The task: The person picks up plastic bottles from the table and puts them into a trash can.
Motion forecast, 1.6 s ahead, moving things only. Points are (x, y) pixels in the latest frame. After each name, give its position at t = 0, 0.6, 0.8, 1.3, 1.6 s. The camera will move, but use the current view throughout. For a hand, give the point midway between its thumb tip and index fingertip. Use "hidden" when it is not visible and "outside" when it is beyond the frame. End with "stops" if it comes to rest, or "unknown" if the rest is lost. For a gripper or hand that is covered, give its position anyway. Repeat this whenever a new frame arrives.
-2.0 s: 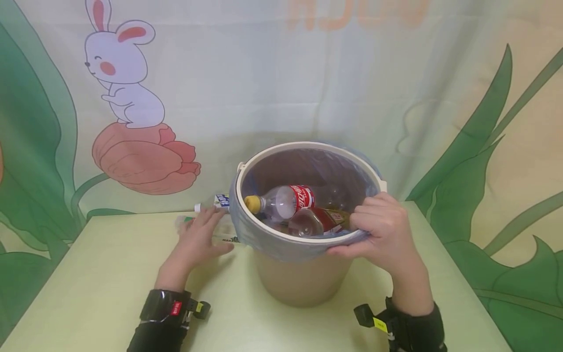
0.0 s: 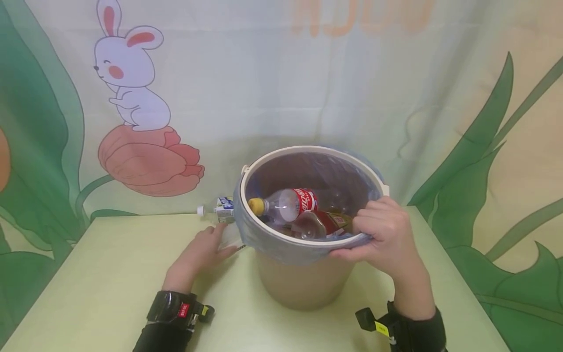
clear bottle with green neck label: (216, 242) (212, 243) (204, 231) (184, 147) (247, 125)
left hand: (231, 228) (227, 230) (216, 217) (199, 145) (254, 130)

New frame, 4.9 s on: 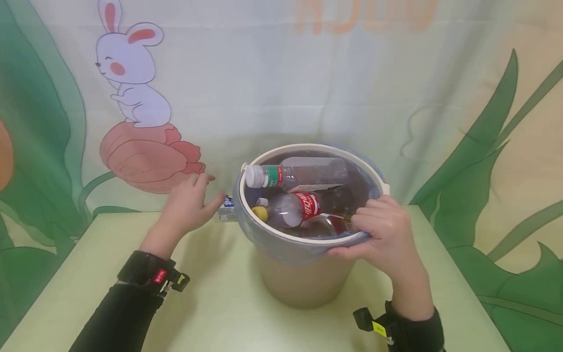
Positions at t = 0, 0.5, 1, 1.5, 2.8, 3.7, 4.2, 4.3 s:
clear bottle with blue and white label: (228, 208) (227, 203) (233, 203) (232, 208) (234, 220) (213, 227) (194, 202) (189, 193)
left hand: (219, 185) (232, 195) (238, 199) (238, 200) (238, 212) (218, 218) (203, 197) (199, 188)

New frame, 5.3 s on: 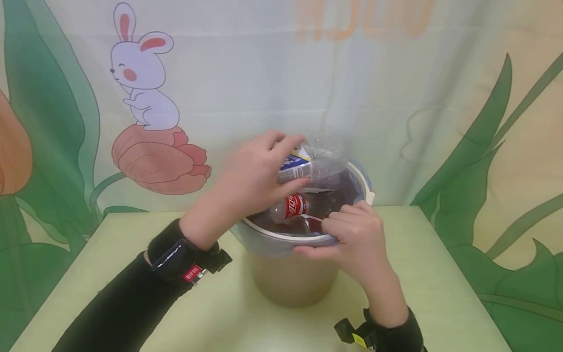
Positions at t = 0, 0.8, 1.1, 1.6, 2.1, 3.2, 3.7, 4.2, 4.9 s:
beige trash can with blue liner: (297, 225) (296, 226) (297, 223) (297, 223) (297, 223) (252, 228) stops
clear bottle with blue and white label: (296, 164) (312, 193) (312, 191) (307, 192) (255, 199) stops
left hand: (297, 163) (314, 191) (314, 186) (282, 185) (269, 215) (203, 224) stops
right hand: (308, 240) (306, 241) (307, 238) (308, 237) (307, 237) (284, 229) (347, 206) (332, 213) (307, 216)

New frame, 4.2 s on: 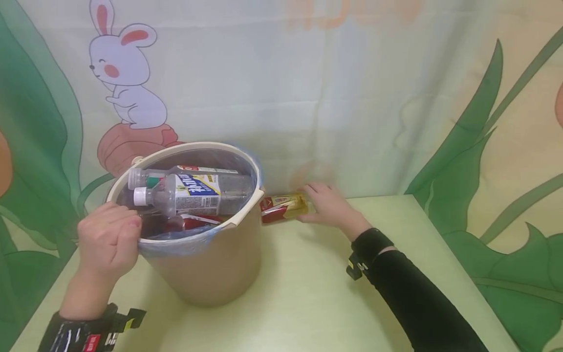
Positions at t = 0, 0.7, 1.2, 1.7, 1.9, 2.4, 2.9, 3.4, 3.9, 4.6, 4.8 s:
bottle with red and gold label: (283, 207) (281, 209) (289, 213) (308, 215) (312, 218) (310, 223) (312, 209) (277, 134) (188, 99) (176, 156) (177, 156)
right hand: (290, 202) (268, 206) (274, 212) (288, 213) (292, 214) (297, 219) (300, 202) (278, 137) (210, 102) (180, 146) (182, 148)

